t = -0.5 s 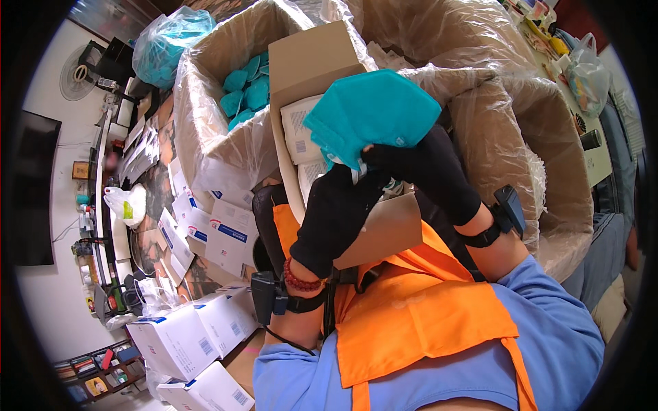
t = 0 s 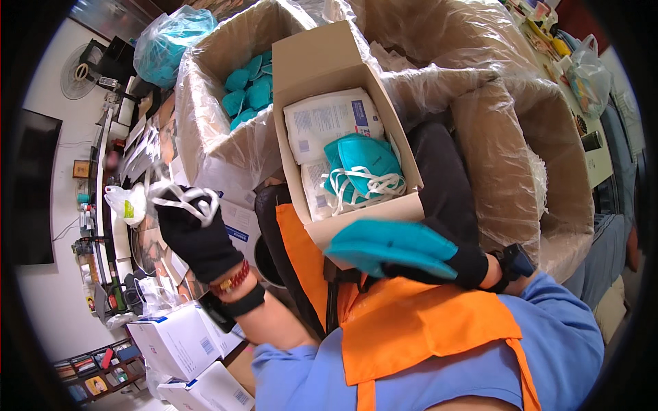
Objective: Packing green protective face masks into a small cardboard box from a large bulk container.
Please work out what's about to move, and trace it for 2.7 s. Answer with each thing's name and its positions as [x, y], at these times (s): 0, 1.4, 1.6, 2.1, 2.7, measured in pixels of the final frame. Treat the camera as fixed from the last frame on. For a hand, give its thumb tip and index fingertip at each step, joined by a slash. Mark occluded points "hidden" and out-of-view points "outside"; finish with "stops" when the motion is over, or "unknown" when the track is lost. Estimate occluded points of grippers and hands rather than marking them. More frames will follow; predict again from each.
bunch of white elastic straps: [187, 200] [317, 116] [302, 115] [270, 124] [261, 137]
bunch of white elastic straps: hidden [353, 180] [350, 187] [395, 103] [458, 97]
left hand: [213, 196]/[208, 193] [337, 139]/[347, 131] [338, 141]/[347, 136] [289, 129]/[311, 121] [273, 136]/[289, 120]
right hand: [392, 239]/[376, 209] [335, 206]/[334, 195] [337, 211]/[342, 216] [401, 150]/[388, 131] [437, 106]/[419, 105]

